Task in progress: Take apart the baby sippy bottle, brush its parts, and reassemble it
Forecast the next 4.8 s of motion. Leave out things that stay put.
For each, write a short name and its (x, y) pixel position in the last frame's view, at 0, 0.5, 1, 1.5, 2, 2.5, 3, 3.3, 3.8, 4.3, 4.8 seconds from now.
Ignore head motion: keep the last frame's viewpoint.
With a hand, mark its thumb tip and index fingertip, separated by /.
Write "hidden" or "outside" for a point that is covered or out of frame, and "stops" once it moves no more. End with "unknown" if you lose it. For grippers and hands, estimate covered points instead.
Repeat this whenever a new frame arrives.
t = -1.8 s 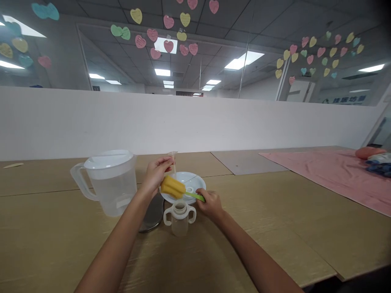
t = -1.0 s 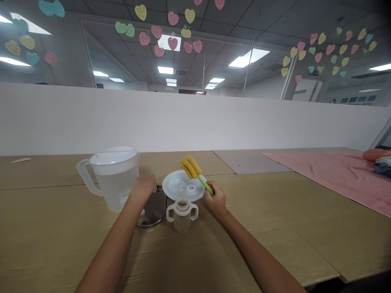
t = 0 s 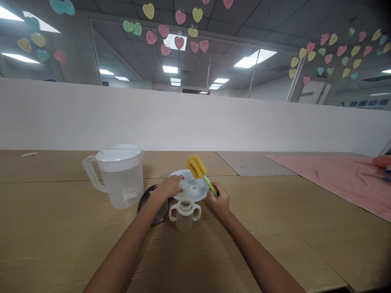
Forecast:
yellow sponge brush with green handle: (202, 174) (201, 174) (201, 176) (202, 173) (201, 173) (200, 175) (204, 179) (204, 180) stops
clear dome bottle cap: (183, 184) (177, 162) (183, 157) (196, 160) (195, 159) (195, 163) (199, 168) (199, 170) stops
left hand: (182, 189)/(185, 179) (181, 163)/(177, 154) (188, 161)/(182, 147) (190, 165)/(193, 154) (189, 163)/(192, 153) (189, 168)/(194, 156) (192, 174)/(199, 162) (194, 174)/(199, 162) (198, 170)/(197, 165) (195, 171)/(195, 168) (196, 171)/(194, 166)

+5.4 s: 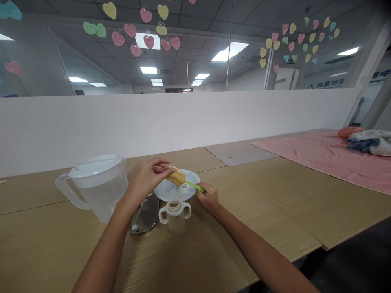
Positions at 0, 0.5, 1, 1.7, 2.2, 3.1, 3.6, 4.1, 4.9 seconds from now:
clear dome bottle cap: (175, 175) (174, 175) (173, 175) (171, 176) (161, 173) (153, 172) (146, 191) (151, 199) (151, 213)
left hand: (174, 169)/(171, 166) (176, 175)/(177, 163) (174, 174)/(176, 163) (177, 187)/(181, 167) (168, 182)/(170, 165) (158, 179)/(159, 164) (147, 199)/(148, 185) (152, 206)/(156, 193) (179, 195)/(182, 193)

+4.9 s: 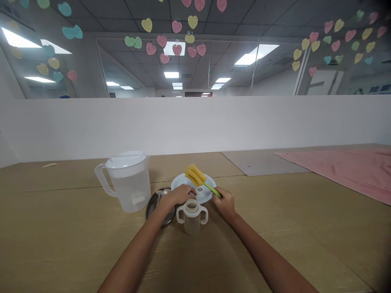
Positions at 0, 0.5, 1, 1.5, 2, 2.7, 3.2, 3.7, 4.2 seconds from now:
yellow sponge brush with green handle: (203, 181) (197, 185) (194, 186) (194, 185) (190, 196) (191, 196) (191, 196) (192, 194) (194, 191)
clear silicone nipple: (192, 194) (168, 193) (169, 194) (169, 192) (166, 192) stops
left hand: (195, 198)/(198, 196) (170, 195)/(166, 195) (170, 198)/(168, 190) (168, 198)/(165, 190) (167, 197)/(165, 189) (169, 196)/(165, 192) (171, 196)/(165, 193) (171, 196)/(165, 193) (169, 197)/(166, 189)
right hand: (217, 193)/(211, 193) (213, 193)/(209, 187) (210, 187)/(210, 193) (210, 189)/(211, 196) (209, 191)/(215, 203) (211, 190)/(216, 203) (212, 190)/(217, 203) stops

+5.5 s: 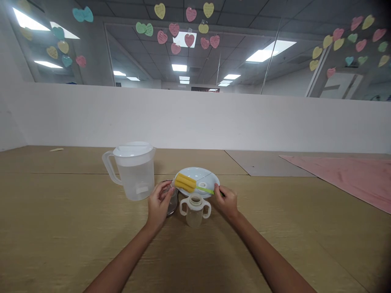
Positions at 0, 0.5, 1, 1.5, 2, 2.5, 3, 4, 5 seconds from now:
yellow sponge brush with green handle: (196, 187) (195, 186) (200, 181) (214, 169) (207, 166) (192, 168) (189, 170) (181, 162) (185, 161)
clear silicone nipple: (173, 185) (174, 184) (168, 192) (170, 190) (167, 188) stops
white screw collar ring: (202, 186) (202, 186) (202, 186) (202, 186) (202, 186) (202, 186) (200, 186) (193, 182) (166, 186)
left hand: (173, 188)/(171, 183) (173, 188)/(171, 183) (165, 196)/(169, 190) (171, 191)/(173, 190) (173, 191)/(176, 191) (171, 190)/(175, 186) (172, 191)/(176, 190) (177, 195)/(174, 181) (169, 190)/(162, 181)
right hand: (216, 186)/(221, 199) (216, 185)/(220, 198) (221, 182)/(223, 195) (228, 177)/(224, 189) (213, 180)/(211, 181) (199, 175)/(202, 182) (195, 176)/(197, 182) (192, 170)/(195, 180) (206, 171)/(199, 165)

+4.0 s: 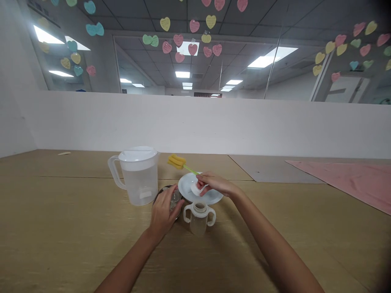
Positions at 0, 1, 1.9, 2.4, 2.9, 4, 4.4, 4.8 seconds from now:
yellow sponge brush with green handle: (185, 167) (189, 167) (195, 171) (190, 181) (199, 163) (227, 162) (227, 181) (228, 193)
white screw collar ring: (197, 188) (170, 191) (170, 191) (167, 191) (170, 191) (174, 206) stops
left hand: (181, 201)/(178, 186) (173, 196)/(166, 186) (174, 194)/(166, 185) (175, 192)/(166, 181) (176, 193)/(169, 185) (174, 209)/(178, 200) (173, 196)/(169, 202) (173, 198)/(169, 204)
right hand: (196, 175)/(200, 186) (211, 177)/(204, 170) (212, 176)/(205, 175) (210, 183)/(203, 182) (214, 169)/(209, 168) (237, 170)/(233, 168) (233, 190)/(233, 191) (225, 185)/(224, 186)

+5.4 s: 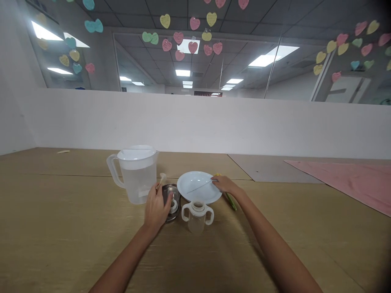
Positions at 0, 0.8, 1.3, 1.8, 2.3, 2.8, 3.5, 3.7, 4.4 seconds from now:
translucent weighted straw: (161, 181) (171, 185) (182, 195) (179, 196) (183, 199) stops
thin wire straw brush: (200, 186) (208, 195) (209, 195) (210, 194) (205, 185) (200, 170) (190, 185) stops
white shallow bowl: (200, 187) (200, 195) stops
left hand: (170, 191)/(164, 183) (180, 199)/(180, 184) (185, 204)/(188, 196) (183, 199)/(180, 197) (185, 201)/(187, 205) stops
right hand: (214, 182)/(211, 179) (218, 188)/(213, 188) (216, 185)/(215, 186) (216, 182)/(216, 183) (204, 171)/(203, 158) (202, 168)/(200, 172) (188, 187)/(185, 190) stops

